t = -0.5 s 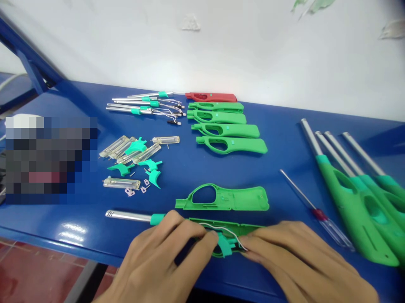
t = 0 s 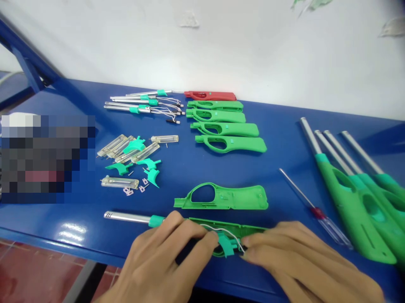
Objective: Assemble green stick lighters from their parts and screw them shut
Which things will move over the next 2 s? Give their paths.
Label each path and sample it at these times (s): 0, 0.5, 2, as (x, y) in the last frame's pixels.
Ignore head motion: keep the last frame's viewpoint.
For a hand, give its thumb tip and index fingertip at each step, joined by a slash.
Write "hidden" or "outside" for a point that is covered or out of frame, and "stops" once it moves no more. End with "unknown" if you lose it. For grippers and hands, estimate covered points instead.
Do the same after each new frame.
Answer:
left hand: (190, 246)/(215, 237) (202, 264)/(214, 233) (186, 236)/(205, 228)

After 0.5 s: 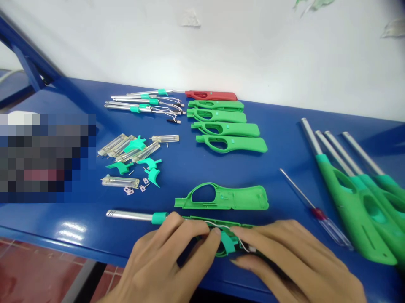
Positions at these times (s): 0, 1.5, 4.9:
green lighter casing half with inner ribs: (237, 231) (234, 233) (244, 236)
left hand: (203, 264)/(214, 233) (187, 236)/(206, 228) (214, 256)/(222, 236)
right hand: (255, 281)/(234, 258) (245, 252)/(228, 244) (266, 269)/(247, 249)

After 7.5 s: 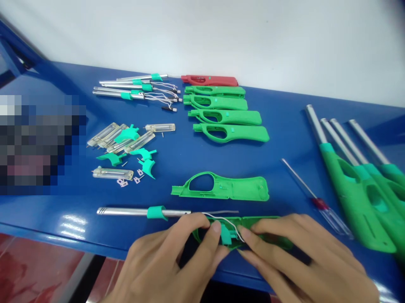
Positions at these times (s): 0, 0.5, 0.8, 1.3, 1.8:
metal nozzle tube with teal collar and wires: (156, 212) (154, 212) (150, 219) (157, 219) (159, 219)
left hand: (212, 253)/(222, 229) (158, 223)/(180, 208) (144, 232)/(179, 217) (136, 235)/(184, 219) (177, 227)/(188, 218)

